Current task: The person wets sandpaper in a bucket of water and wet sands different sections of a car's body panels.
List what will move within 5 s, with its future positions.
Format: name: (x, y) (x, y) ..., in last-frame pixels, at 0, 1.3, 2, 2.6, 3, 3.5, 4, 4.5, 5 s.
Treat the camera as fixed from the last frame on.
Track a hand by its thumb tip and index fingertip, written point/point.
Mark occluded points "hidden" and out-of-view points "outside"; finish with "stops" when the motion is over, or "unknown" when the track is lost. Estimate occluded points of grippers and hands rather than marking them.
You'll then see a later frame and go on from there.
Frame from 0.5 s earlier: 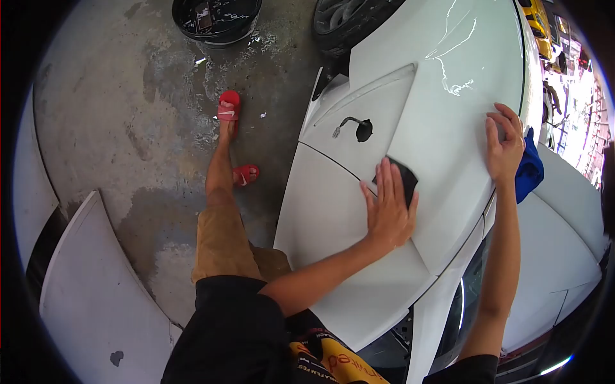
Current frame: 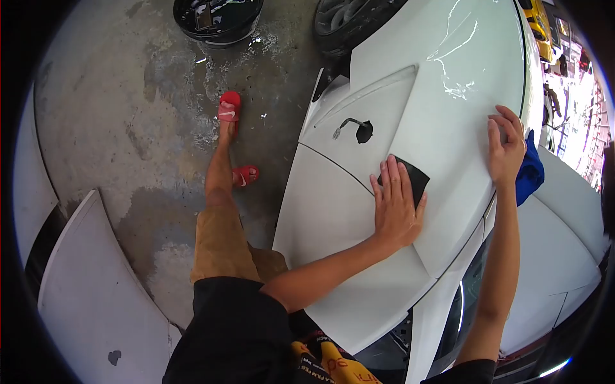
black sandpaper sheet: (406, 180) (341, 148) (324, 137) (306, 139) (345, 180) (288, 80) (244, 13) (345, 145) (348, 140)
left hand: (422, 204)/(399, 172) (354, 146)/(332, 149) (329, 131)/(317, 143) (312, 139)/(303, 144) (338, 168)/(336, 160) (237, 21)/(235, 6) (250, 21)/(248, 19) (354, 154)/(342, 133) (349, 144)/(345, 125)
right hand: (493, 122)/(493, 118) (495, 123)/(492, 120) (497, 128)/(493, 125) (498, 131)/(492, 128) (496, 130)/(491, 126) (492, 137)/(492, 128) (483, 126)/(485, 119) (488, 126)/(488, 122) (494, 129)/(490, 126)

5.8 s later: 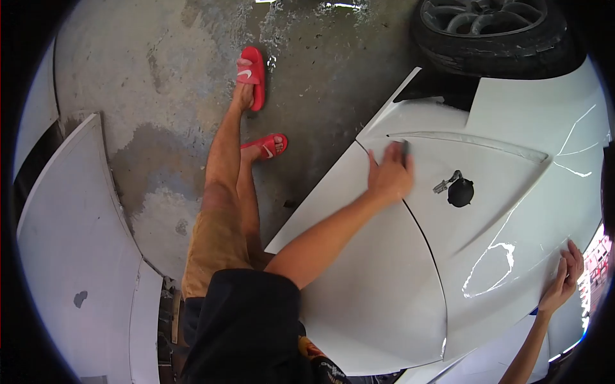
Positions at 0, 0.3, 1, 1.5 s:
black sandpaper sheet: (402, 153) (379, 139) (453, 168) (434, 239)
left hand: (409, 158)/(395, 146) (385, 145)/(371, 142) (445, 189)/(458, 153) (430, 252)/(442, 218)

